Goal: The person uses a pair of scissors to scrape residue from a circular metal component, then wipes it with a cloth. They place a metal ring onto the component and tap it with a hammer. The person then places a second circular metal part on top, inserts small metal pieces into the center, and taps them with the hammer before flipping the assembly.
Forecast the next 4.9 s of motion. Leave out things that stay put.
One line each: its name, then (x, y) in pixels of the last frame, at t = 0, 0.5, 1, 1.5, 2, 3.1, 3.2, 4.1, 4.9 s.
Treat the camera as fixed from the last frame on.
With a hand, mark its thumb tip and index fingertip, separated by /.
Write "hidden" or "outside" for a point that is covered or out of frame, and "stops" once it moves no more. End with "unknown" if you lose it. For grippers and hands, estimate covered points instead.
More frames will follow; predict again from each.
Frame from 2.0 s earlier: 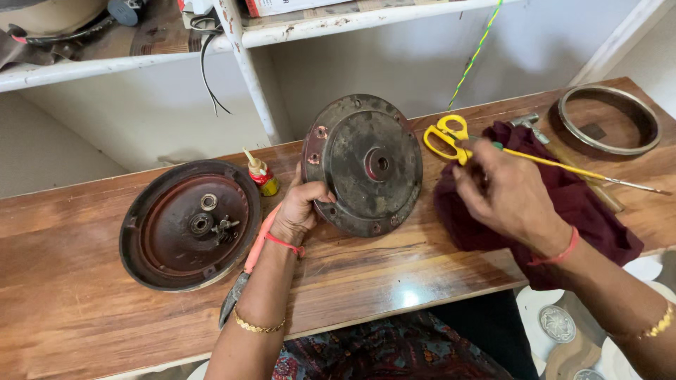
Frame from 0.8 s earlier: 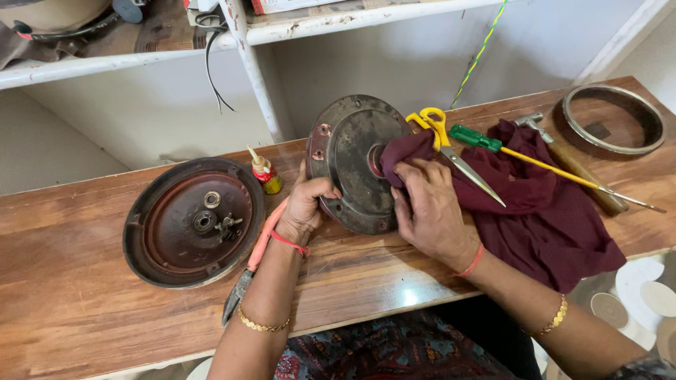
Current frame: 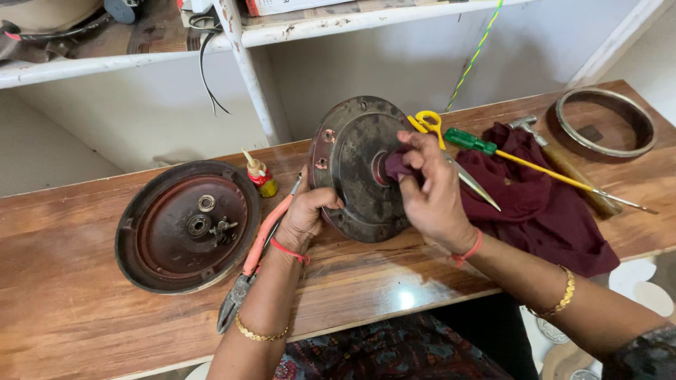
dark round metal fan cover with flange holes: (364, 169) (366, 167) (369, 174) (364, 181) (370, 175) (378, 178) (378, 179) (376, 174) (373, 176)
maroon cloth: (533, 206) (528, 222) (500, 187) (539, 208) (535, 203) (541, 201) (541, 202) (550, 203) (520, 221)
left hand: (333, 200)/(333, 157) (334, 199)/(331, 157) (326, 193)/(335, 163) (320, 188)/(328, 182) (319, 157)/(334, 143) (351, 174)/(351, 167) (353, 174)/(351, 167) (345, 173)/(343, 163) (341, 170)/(345, 166)
right hand: (404, 174)/(402, 134) (409, 175)/(389, 165) (495, 147)/(497, 119) (408, 185)/(394, 157) (365, 233)/(359, 188) (404, 237)/(407, 192) (418, 218)/(421, 177) (387, 281)/(386, 229) (459, 185)/(465, 164)

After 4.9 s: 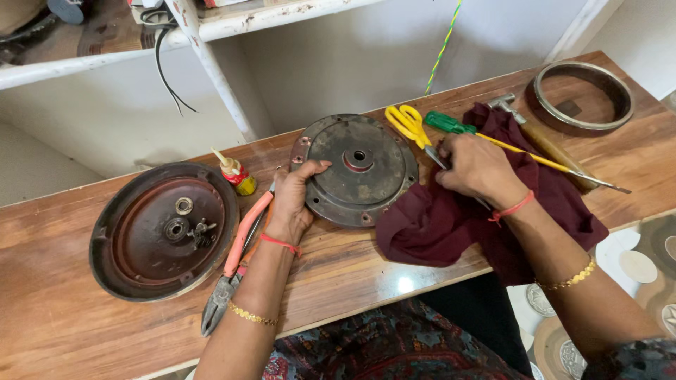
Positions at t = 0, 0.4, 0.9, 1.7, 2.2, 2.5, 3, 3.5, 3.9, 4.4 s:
yellow-handled scissors: (429, 149) (492, 105) (484, 135) (490, 128) stops
large metal ring: (582, 96) (582, 96) (582, 96) (582, 96) (582, 99) (586, 96) (500, 69) (353, 165) (360, 163) (364, 164)
left hand: (320, 165)/(324, 160) (320, 167)/(324, 163) (327, 164)/(323, 152) (381, 216)/(387, 194) (385, 241)/(368, 214) (340, 230)/(335, 218) (291, 178)/(287, 171) (307, 160)/(295, 161) (312, 162)/(299, 170) (313, 153)/(303, 156)
right hand: (440, 174)/(445, 153) (498, 130)/(504, 120) (490, 145)/(509, 127) (515, 123)/(539, 117) (542, 120)/(560, 113) (549, 121)/(556, 113) (511, 117)/(518, 93) (377, 215)/(370, 196) (385, 220)/(370, 199) (383, 149)/(389, 127)

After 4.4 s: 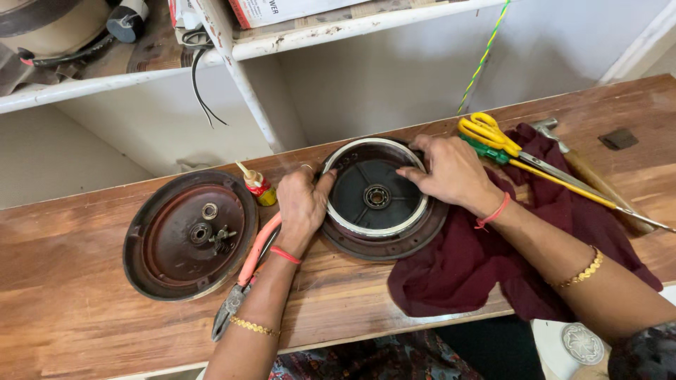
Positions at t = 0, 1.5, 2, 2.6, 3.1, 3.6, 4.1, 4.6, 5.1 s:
small hammer with wooden handle: (590, 176) (590, 176) (590, 176) (590, 176) (590, 176) (590, 176) (590, 176) (590, 176) (583, 163)
right hand: (402, 171)/(411, 148) (408, 164)/(405, 142) (407, 166)/(406, 145) (410, 167)/(407, 148) (406, 162)/(406, 147) (409, 163)/(408, 152) (405, 156)/(406, 148) (552, 130)/(554, 122) (583, 162)/(575, 152)

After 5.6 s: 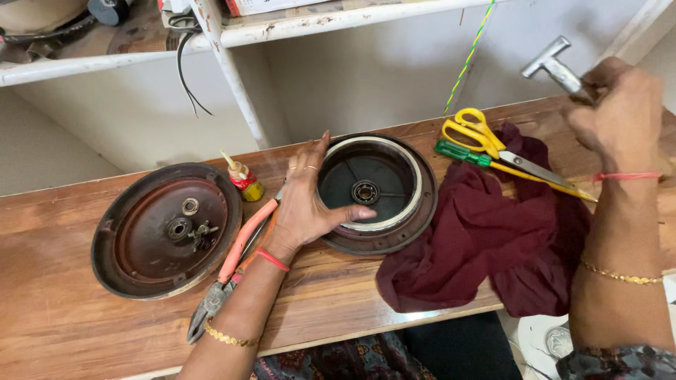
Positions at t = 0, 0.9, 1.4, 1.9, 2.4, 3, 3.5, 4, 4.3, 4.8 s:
small hammer with wooden handle: (591, 95) (484, 129) (430, 131) (391, 148) (383, 168) (409, 175) (448, 166) (477, 146) (485, 138) (566, 125)
left hand: (372, 219)/(324, 133) (373, 238)/(315, 127) (374, 238)/(315, 128) (374, 243)/(294, 119) (243, 168)/(265, 118) (323, 162)/(280, 117) (325, 187)/(316, 128) (325, 187)/(316, 126) (325, 187)/(315, 127) (326, 186)/(317, 133)
right hand: (576, 106)/(590, 91) (456, 145)/(461, 122) (406, 136)/(407, 117) (373, 153)/(372, 134) (357, 181)/(357, 161) (398, 196)/(386, 179) (443, 193)/(428, 176) (468, 174)/(457, 158) (474, 162)/(463, 147) (540, 134)/(533, 119)

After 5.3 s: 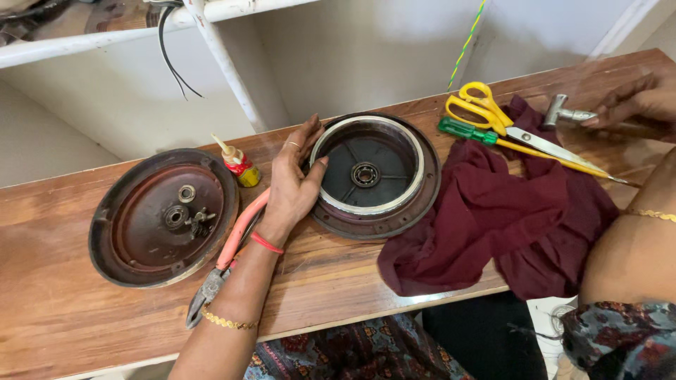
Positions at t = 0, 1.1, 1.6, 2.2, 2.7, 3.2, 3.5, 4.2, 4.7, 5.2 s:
small hammer with wooden handle: (618, 121) (605, 133) stops
round metal fan cover with reddish interior: (164, 217) (166, 216) (167, 214) (147, 242) (307, 177) (363, 151) stops
small black spring: (200, 229) (202, 227) (203, 224) (186, 248) (315, 215) (357, 185) (356, 186) (355, 187) (375, 167) (381, 99)
small silver washer: (186, 193) (188, 192) (186, 191) (169, 211) (333, 149) (380, 140) stops
left hand: (326, 162)/(314, 117) (122, 246)/(109, 255) (133, 248)/(128, 245) (105, 292)/(96, 269) (224, 190)/(219, 176) (293, 143)/(285, 123) (285, 143)/(284, 129) (285, 140)/(288, 129) (293, 141)/(300, 141) (307, 155)/(299, 146)
right hand: (590, 125)/(589, 121) (413, 119)/(423, 102) (404, 115)/(425, 118) (404, 125)/(414, 116) (424, 85)/(421, 98) (414, 105)/(409, 100) (414, 101)/(425, 78) (371, 198)/(346, 175) (380, 175)/(367, 164) (393, 100)/(373, 87)

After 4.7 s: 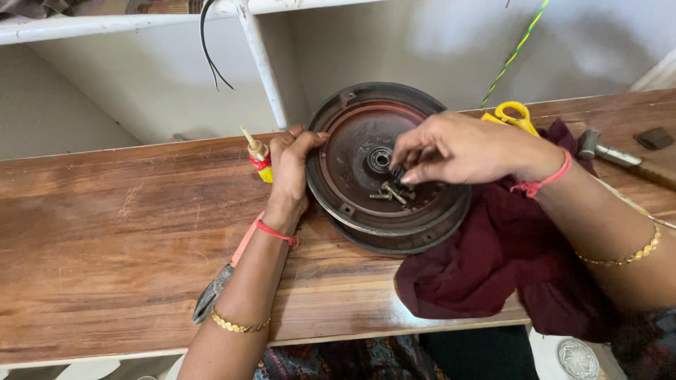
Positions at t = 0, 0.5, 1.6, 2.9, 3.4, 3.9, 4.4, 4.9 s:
round metal fan cover with reddish interior: (384, 159) (389, 156) (341, 88) (355, 100) (377, 122) (389, 153) stops
small black spring: (399, 174) (416, 103) (389, 169) (388, 176) hidden hidden hidden hidden
small silver washer: (408, 145) (410, 145) (357, 68) (368, 86) (393, 106) (412, 145) (413, 143) (414, 133)
left hand: (315, 138)/(322, 139) (330, 154)/(320, 144) (283, 125)/(281, 113) (297, 133)/(297, 119) (310, 141)/(301, 127) (325, 147)/(331, 135) (327, 148)/(332, 147) (331, 142)/(331, 142)
right hand: (406, 183)/(392, 170) (428, 105)/(408, 90) (396, 175)/(379, 167) (394, 188)/(385, 173) (494, 87)/(495, 58) (458, 126)/(454, 102) (422, 155)/(413, 136) (406, 146)/(414, 130)

